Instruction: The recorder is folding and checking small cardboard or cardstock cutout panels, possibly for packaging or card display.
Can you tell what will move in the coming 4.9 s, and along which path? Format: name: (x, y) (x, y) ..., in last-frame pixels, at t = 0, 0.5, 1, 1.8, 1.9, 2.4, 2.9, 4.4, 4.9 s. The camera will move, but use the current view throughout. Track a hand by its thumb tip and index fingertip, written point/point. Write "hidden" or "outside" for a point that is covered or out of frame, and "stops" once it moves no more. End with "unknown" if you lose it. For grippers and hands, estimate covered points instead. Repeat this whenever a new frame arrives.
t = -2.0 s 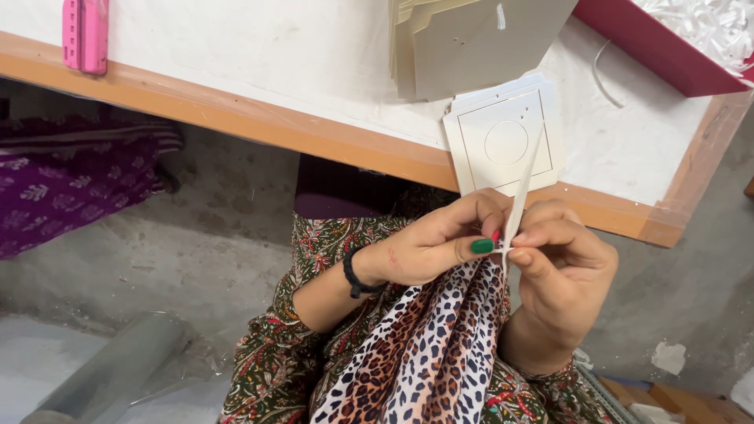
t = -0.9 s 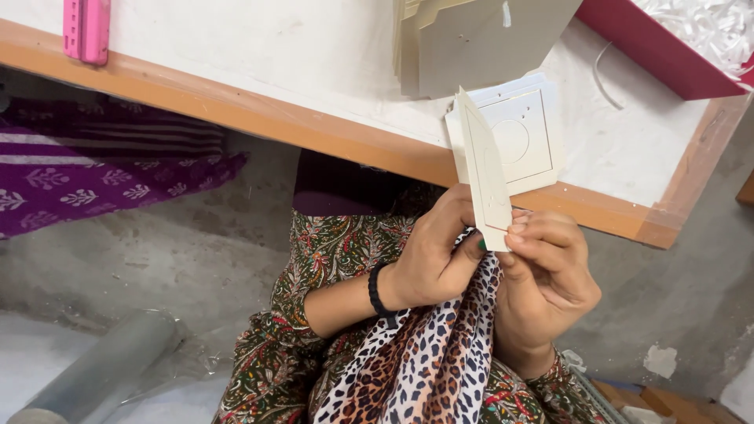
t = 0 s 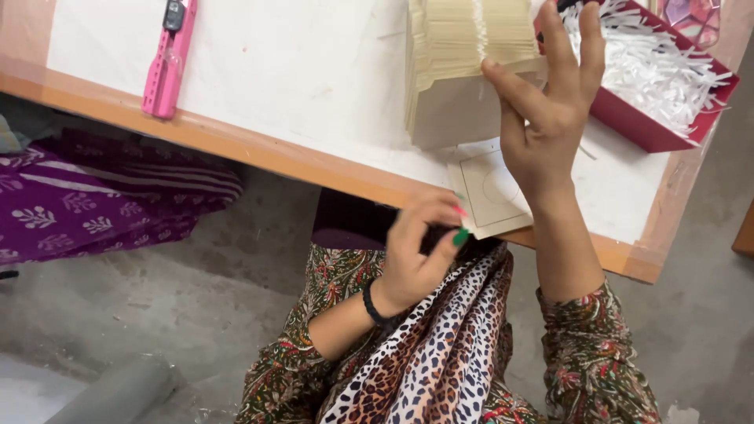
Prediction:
short white ribbon strip: hidden hidden hidden (651, 70) (626, 92) (521, 244) (520, 252) (510, 249) (518, 225)
left hand: (459, 234)/(455, 216) (468, 139)/(386, 76) (469, 136)/(383, 77) (455, 156)/(451, 139) (459, 162)/(457, 152) (512, 252)/(513, 240) (500, 260)/(514, 248) (499, 252)/(504, 243) (490, 251)/(485, 219)
right hand: (493, 78)/(480, 75) (489, 145)/(554, 77) (621, 55)/(628, 49) (658, 69)/(658, 63) (648, 78)/(648, 83) (515, 250)/(514, 241) (508, 257)/(513, 246) (499, 255)/(505, 239) (520, 226)/(528, 222)

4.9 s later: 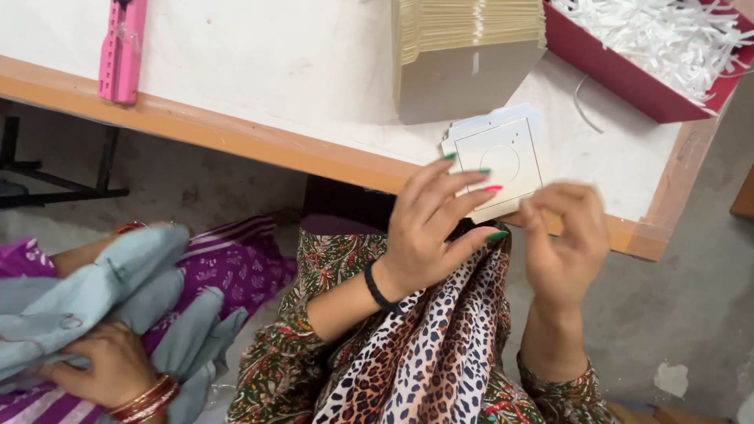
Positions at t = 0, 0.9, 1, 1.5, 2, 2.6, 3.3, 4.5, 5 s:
cream cardstock panel: (500, 164) (512, 178) (517, 185) (509, 206) (520, 221) (523, 222) (504, 199) (513, 215) (511, 217)
short white ribbon strip: (523, 203) (531, 203) (546, 202) (550, 238) (538, 230) hidden hidden (497, 257) (511, 259)
left hand: (494, 232)/(488, 197) (473, 224)/(484, 180) (475, 221)/(491, 191) (475, 217)/(482, 196) (479, 241)/(497, 225) (490, 249)/(506, 235) (492, 264)/(511, 261) (488, 252)/(476, 240) (502, 259)/(494, 250)
right hand: (526, 203)/(534, 199) (534, 203)/(537, 201) (545, 206)/(550, 204) (550, 240)/(555, 236) (539, 232)/(541, 236) (548, 241)/(545, 238) (544, 256)/(546, 242) (516, 267)/(514, 262) (523, 262)/(520, 258)

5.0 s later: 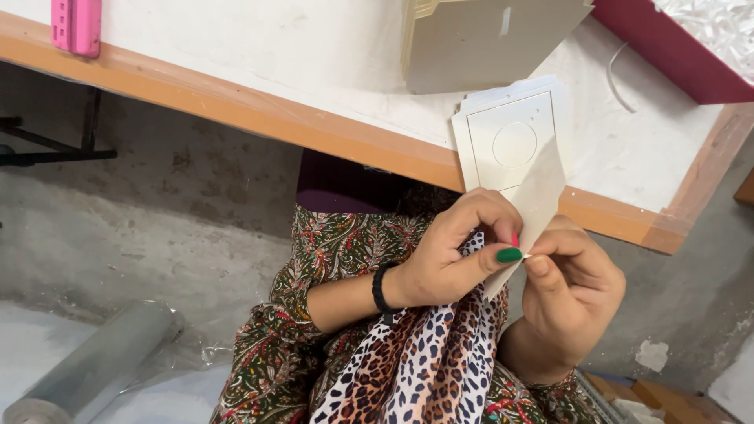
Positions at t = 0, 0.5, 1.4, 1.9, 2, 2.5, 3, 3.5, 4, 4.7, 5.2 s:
cream cardstock panel: (530, 212) (502, 185) (470, 55) (472, 60) (472, 60) (481, 63) (500, 85) (534, 184) (557, 217) (478, 113) (551, 234)
short white ribbon strip: (524, 256) (514, 262) (502, 119) (495, 39) (495, 39) (499, 41) (522, 79) (548, 122) (579, 161) hidden hidden
left hand: (515, 256)/(505, 245) (513, 258)/(491, 243) (468, 213)/(472, 188) (454, 197)/(459, 176) (453, 188)/(454, 166) (417, 102)/(382, 50) (427, 113)/(420, 103) (444, 170)/(440, 160) (475, 187)/(468, 177) (410, 142)/(405, 123) (481, 308)/(499, 255)
right hand: (536, 258)/(531, 253) (509, 273)/(526, 262) (556, 34)/(561, 18) (639, 39)/outside outside (531, 91)/(578, 33) (528, 110)/(565, 75) (594, 151)/(584, 110) (538, 137)/(570, 102) (544, 137)/(551, 117) (456, 291)/(485, 217)

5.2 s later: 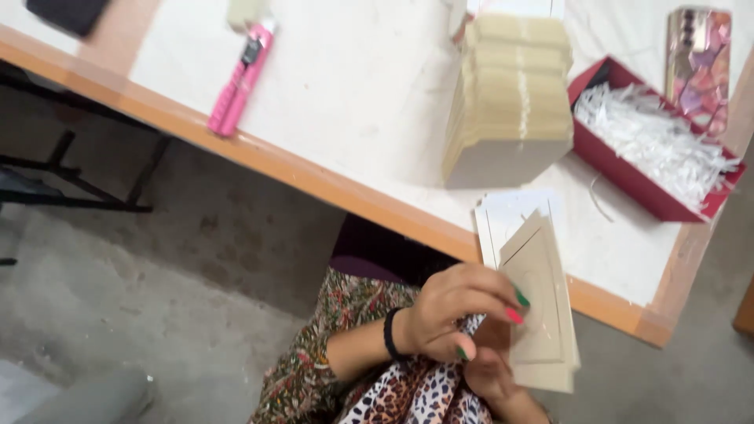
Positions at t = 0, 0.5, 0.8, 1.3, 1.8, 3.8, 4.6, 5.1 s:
cream cardstock panel: (540, 304) (407, 55) outside outside stops
smartphone in pink patterned case: (699, 68) (699, 68) (699, 68) (699, 68) (684, 64) hidden hidden (745, 89)
left hand: (485, 349)/(499, 306) (369, 78)/(366, 64) outside outside outside outside outside outside
right hand: (462, 357)/(487, 292) (518, 305)/(549, 259) (519, 275)/(543, 239) (606, 235)/(635, 215) (646, 66)/(707, 33) unknown

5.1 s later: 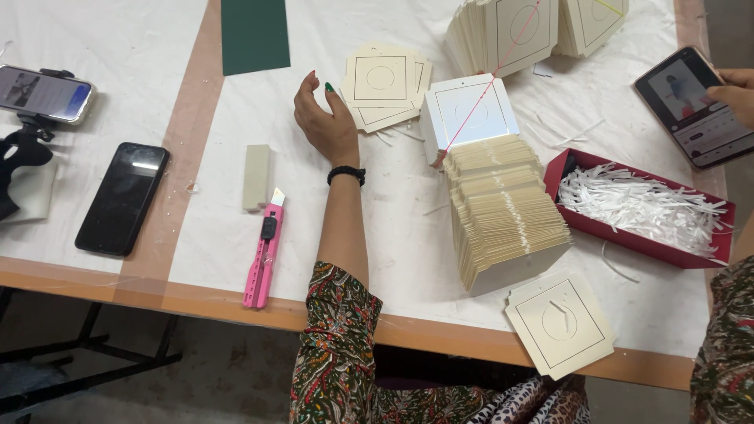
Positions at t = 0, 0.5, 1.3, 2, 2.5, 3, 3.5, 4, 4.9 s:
short white ribbon strip: (563, 312) (563, 312) (563, 312) (563, 312) (563, 312) (524, 278) (525, 350) (522, 364) (512, 355)
smartphone in pink patterned case: (696, 108) (691, 107) (625, 101) (654, 138) hidden hidden hidden hidden hidden
left hand: (327, 92)/(312, 75) (328, 93)/(315, 76) (321, 87)/(305, 68) (300, 98)/(293, 82) (326, 247)/(300, 236) (470, 333)/(470, 322) (517, 372)/(530, 368) (512, 371)/(510, 361) (511, 362)/(497, 326)
right hand: (706, 91)/(691, 83) (710, 80)/(695, 89) (612, 122)/(627, 107) (659, 325)/(669, 301) (627, 299)/(634, 291) (522, 281)/(528, 279) (535, 355)/(536, 359) (515, 369)/(516, 360) (525, 374)/(516, 365)

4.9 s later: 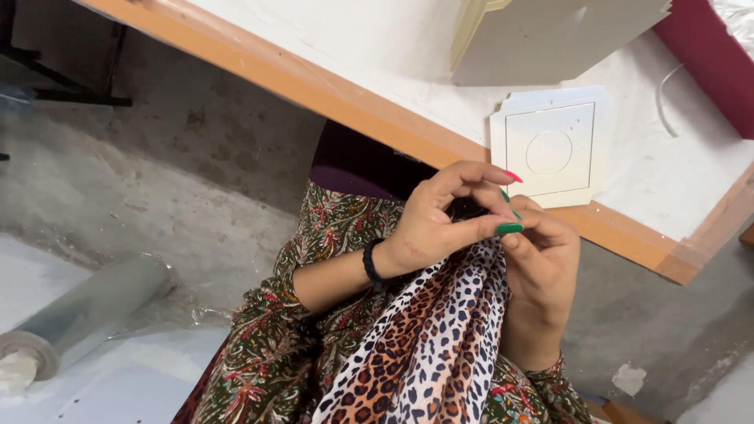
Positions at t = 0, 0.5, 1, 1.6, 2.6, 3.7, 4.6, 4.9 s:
cream cardstock panel: (548, 152) (548, 152) (548, 152) (548, 152) (548, 152) (545, 158) (538, 218) (545, 205)
short white ribbon strip: (508, 221) (505, 213) (502, 219) hidden hidden (569, 174) (544, 240) (531, 221)
left hand: (502, 226)/(506, 182) (492, 221)/(498, 199) (491, 225)/(491, 213) (494, 225)/(501, 214) (496, 224)/(501, 216) (513, 215)/(509, 137) (500, 211)/(519, 194) (509, 228)/(516, 213)
right hand: (507, 241)/(500, 228) (512, 229)/(512, 218) (506, 228)/(498, 223) (505, 226)/(496, 226) (501, 227)/(497, 223) (580, 180)/(581, 180) (551, 240)/(557, 238) (521, 225)/(532, 222)

